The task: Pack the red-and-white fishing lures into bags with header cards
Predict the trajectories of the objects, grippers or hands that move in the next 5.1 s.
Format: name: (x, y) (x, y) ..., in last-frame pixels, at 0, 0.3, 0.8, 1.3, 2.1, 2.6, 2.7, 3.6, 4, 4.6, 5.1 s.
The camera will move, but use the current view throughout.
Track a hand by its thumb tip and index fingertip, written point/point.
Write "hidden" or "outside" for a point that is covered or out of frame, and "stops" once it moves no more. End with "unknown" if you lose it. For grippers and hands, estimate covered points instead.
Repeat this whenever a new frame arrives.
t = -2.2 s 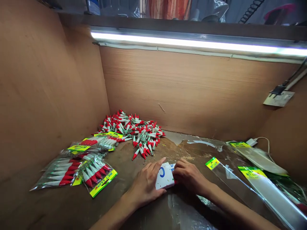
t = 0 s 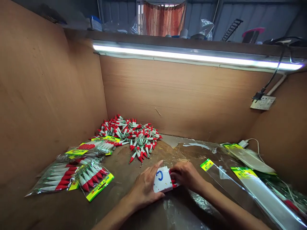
white cardboard sleeve with blue lettering: (166, 180) (167, 178) (167, 180) (165, 178) (167, 181) (167, 181) (167, 181) (171, 189) (172, 189) (175, 194) (178, 197)
red-and-white fishing lure: hidden hidden (153, 134) (169, 152) (174, 184) stops
red-and-white fishing lure: hidden hidden hidden hidden hidden (146, 131) (146, 133) (176, 154) (189, 167) (194, 182) (185, 187)
left hand: (161, 195)/(162, 162) (160, 196)/(161, 161) (161, 200)/(162, 163) (158, 195)/(159, 162) (160, 199)/(160, 162) (161, 202)/(162, 163) (161, 202)/(162, 163) (163, 210)/(168, 169) (163, 210)/(168, 169) (166, 212)/(174, 172) (168, 215)/(177, 176)
right hand: (171, 173)/(168, 174) (170, 164)/(169, 167) (153, 139)/(152, 140) (174, 155)/(172, 156) (162, 156)/(165, 159) (146, 134)/(148, 135) (146, 136)/(148, 136) (183, 159)/(182, 162) (202, 164)/(200, 166) (202, 183)/(198, 182) (187, 189)/(190, 190)

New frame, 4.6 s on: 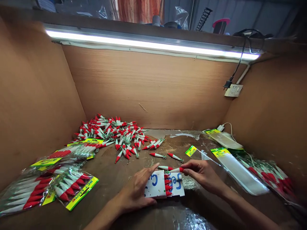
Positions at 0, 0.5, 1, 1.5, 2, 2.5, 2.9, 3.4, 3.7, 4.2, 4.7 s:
white cardboard sleeve with blue lettering: (162, 184) (165, 187) (167, 191) (175, 193) (175, 193) (175, 193) (175, 193) (170, 191) (179, 195) (191, 197) (184, 200)
clear plastic bag with yellow header card: (205, 163) (205, 163) (206, 163) (181, 164) (180, 174) (170, 180) (165, 220) (149, 191) (146, 193) (148, 202) (153, 204)
red-and-white fishing lure: (177, 170) (171, 176) (172, 179) hidden hidden hidden hidden hidden hidden hidden hidden
left hand: (154, 203)/(159, 165) (155, 205)/(162, 167) (161, 211)/(168, 184) (169, 163)/(167, 158) (171, 164)/(170, 163) (167, 172)/(165, 171) (170, 199)/(164, 170) (153, 168)/(152, 181) (150, 171)/(151, 175) (154, 181)/(155, 185) (162, 192)/(165, 187)
right hand: (185, 169)/(182, 169) (173, 177)/(175, 178) (195, 164)/(194, 163) (191, 171)/(184, 169) (198, 159)/(193, 159) (199, 158)/(191, 148) (190, 188)/(186, 184) (166, 220)/(162, 179) outside/(170, 208) (202, 218)/(197, 194) (208, 210)/(190, 193)

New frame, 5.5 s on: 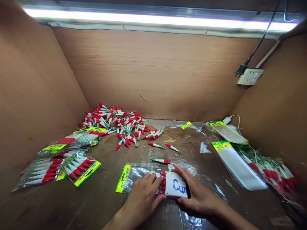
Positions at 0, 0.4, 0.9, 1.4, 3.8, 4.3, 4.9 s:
white cardboard sleeve with blue lettering: (170, 185) (171, 184) (171, 185) (168, 186) (148, 173) (162, 144) (193, 159)
clear plastic bag with yellow header card: (140, 180) (140, 180) (140, 180) (141, 181) (153, 196) (155, 190) (155, 188)
left hand: (163, 195)/(165, 181) (160, 191)/(163, 188) (159, 184)/(158, 185) (161, 190)/(162, 196) (150, 193)/(164, 171) (145, 167)/(166, 157) (152, 160)/(163, 144)
right hand: (184, 201)/(175, 165) (185, 202)/(175, 166) (184, 202)/(175, 166) (181, 202)/(171, 168) (154, 164)/(146, 147) (171, 130)/(168, 132) (166, 179)/(164, 178)

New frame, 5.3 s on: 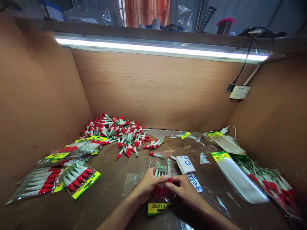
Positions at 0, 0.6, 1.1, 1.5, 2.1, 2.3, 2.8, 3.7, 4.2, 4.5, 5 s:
clear plastic bag with yellow header card: (161, 188) (164, 192) (166, 194) (164, 190) (164, 191) (163, 190) (166, 188) (171, 181) (169, 183) (167, 190) (169, 188)
left hand: (169, 178)/(169, 174) (174, 188)/(173, 173) (177, 194)/(176, 173) (175, 187)/(173, 169) (173, 183)/(173, 171) (173, 183)/(172, 171) (172, 183)/(171, 169) (172, 179)/(167, 179) (174, 182)/(169, 177) (177, 189)/(171, 186) (177, 186)/(176, 183)
right hand: (166, 183)/(166, 191) (179, 171)/(173, 165) (179, 169)/(178, 168) (182, 170)/(177, 165) (179, 174)/(174, 171) (178, 177)/(175, 176) (179, 175)/(177, 174) (184, 168)/(182, 171) (184, 168)/(183, 172) (181, 171)/(181, 176) (184, 169)/(185, 175)

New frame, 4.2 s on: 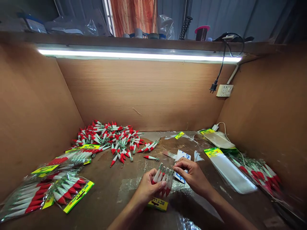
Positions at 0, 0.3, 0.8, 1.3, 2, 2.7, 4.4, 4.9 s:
clear plastic bag with yellow header card: (163, 184) (160, 191) (161, 189) (164, 184) (165, 194) (166, 197) (160, 211) (160, 205)
left hand: (167, 182)/(163, 178) (170, 190)/(165, 187) (169, 186)/(169, 183) (165, 177)/(162, 181) (173, 194)/(172, 185) (167, 178)/(171, 173) (163, 175)/(167, 171) (157, 169)/(161, 164)
right hand: (175, 168)/(175, 171) (173, 171)/(173, 176) (176, 169)/(178, 175) (177, 168)/(178, 173) (175, 169)/(176, 175) (173, 171)/(172, 155) (178, 151)/(177, 155) (192, 156)/(186, 150)

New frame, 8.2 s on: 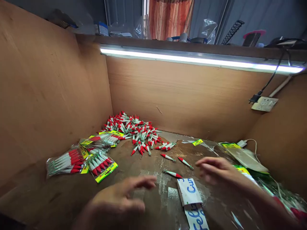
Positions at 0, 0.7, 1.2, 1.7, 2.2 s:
white cardboard sleeve with blue lettering: (192, 201) (194, 204) (176, 185) (167, 181) (172, 176)
red-and-white fishing lure: (173, 174) (197, 157) (191, 189) (173, 187) (173, 183)
red-and-white fishing lure: (185, 163) (185, 163) (185, 163) (185, 163) (189, 153)
left hand: (139, 196)/(149, 178) (185, 201)/(202, 191) (167, 191)/(176, 169) (161, 192)/(169, 166) (161, 185)/(169, 161)

